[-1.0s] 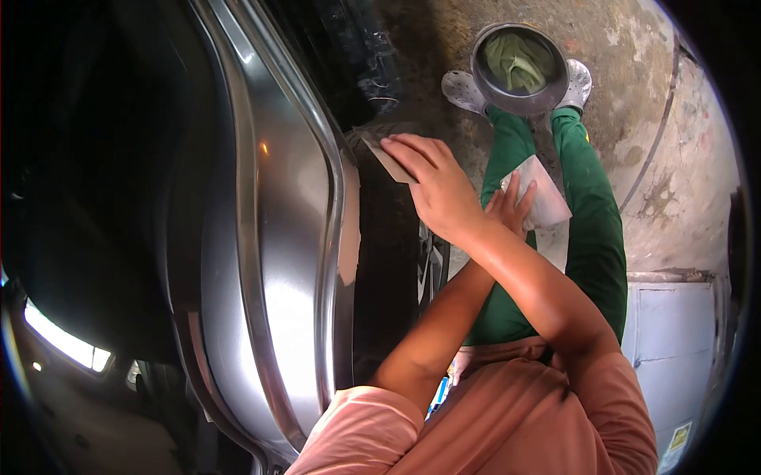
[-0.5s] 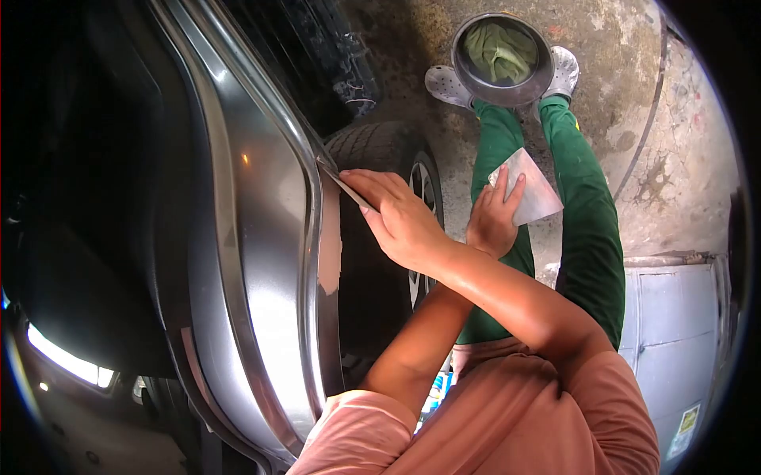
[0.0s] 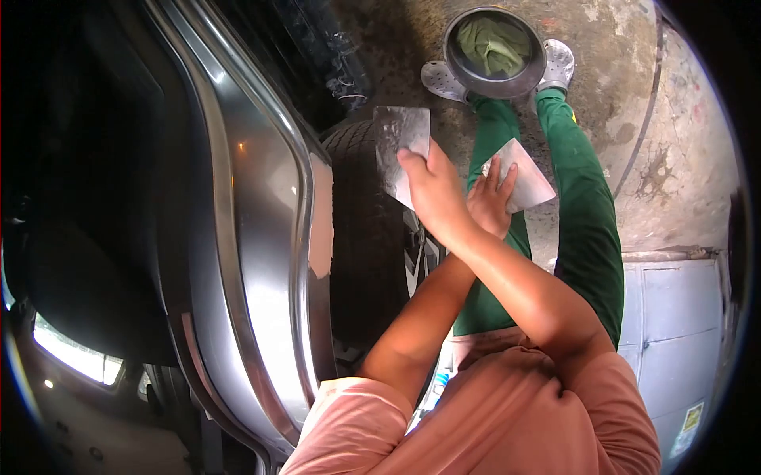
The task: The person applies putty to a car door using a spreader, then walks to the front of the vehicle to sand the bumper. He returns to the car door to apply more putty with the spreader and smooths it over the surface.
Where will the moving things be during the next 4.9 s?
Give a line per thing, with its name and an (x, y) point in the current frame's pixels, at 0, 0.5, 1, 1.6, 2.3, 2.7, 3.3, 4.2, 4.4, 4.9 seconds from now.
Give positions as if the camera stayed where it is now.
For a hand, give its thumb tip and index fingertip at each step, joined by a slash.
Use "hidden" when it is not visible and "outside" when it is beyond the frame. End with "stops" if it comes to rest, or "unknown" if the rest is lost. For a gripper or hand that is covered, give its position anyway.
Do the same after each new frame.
dark stained metal putty spreader: (401, 152) (375, 281) (364, 274) (362, 200) (371, 158) (345, 173) (442, 122) (339, 184) (330, 179) (328, 228)
pale metal putty spreader: (518, 177) (535, 183) (522, 177) (520, 180) (520, 185) (519, 184) (526, 181) (516, 180) stops
left hand: (497, 206)/(512, 168) (517, 207)/(529, 173) (504, 203)/(515, 166) (502, 205)/(513, 170) (500, 211)/(514, 174) (500, 209)/(513, 174) (514, 213)/(512, 175) (497, 210)/(509, 172) stops
right hand: (406, 149)/(405, 148) (375, 305)/(373, 277) (360, 299)/(359, 267) (359, 220)/(358, 198) (387, 182)/(379, 157) (371, 199)/(356, 171) (447, 98)/(443, 98) (325, 161)/(348, 131) (314, 157)/(332, 136) (316, 214)/(342, 159)

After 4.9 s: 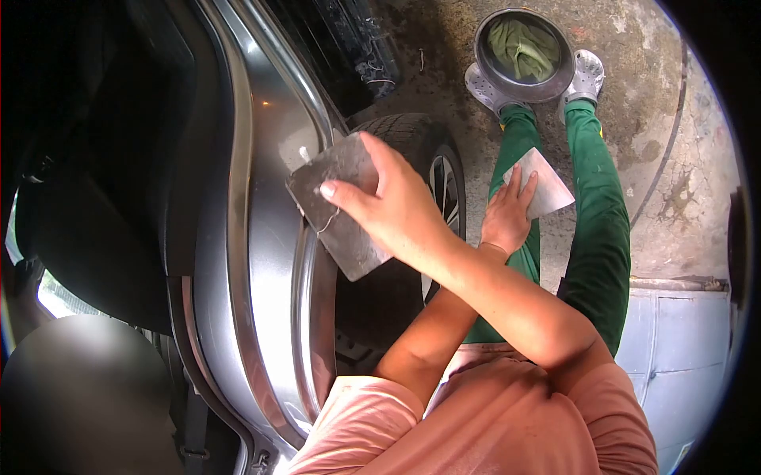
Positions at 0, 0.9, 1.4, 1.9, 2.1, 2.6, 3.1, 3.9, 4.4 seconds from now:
dark stained metal putty spreader: (342, 207) (686, 256) (651, 432) (532, 474) outside outside outside (510, 463) (583, 456)
pale metal putty spreader: (539, 184) (553, 219) (561, 348) (515, 466) (511, 469) (500, 474) outside (499, 467) (493, 455)
left hand: (518, 212)/(531, 173) (539, 254)/(541, 213) (552, 357)/(532, 346) (511, 473)/(524, 454) outside/(525, 460) outside outside/(514, 466) (529, 474)/(516, 453) (586, 461)/(585, 449)
right hand: (331, 189)/(363, 139) (689, 251)/(696, 240) (659, 441)/(666, 421) outside/(529, 468) outside outside outside (507, 471)/(507, 463) (481, 457)/(480, 454)

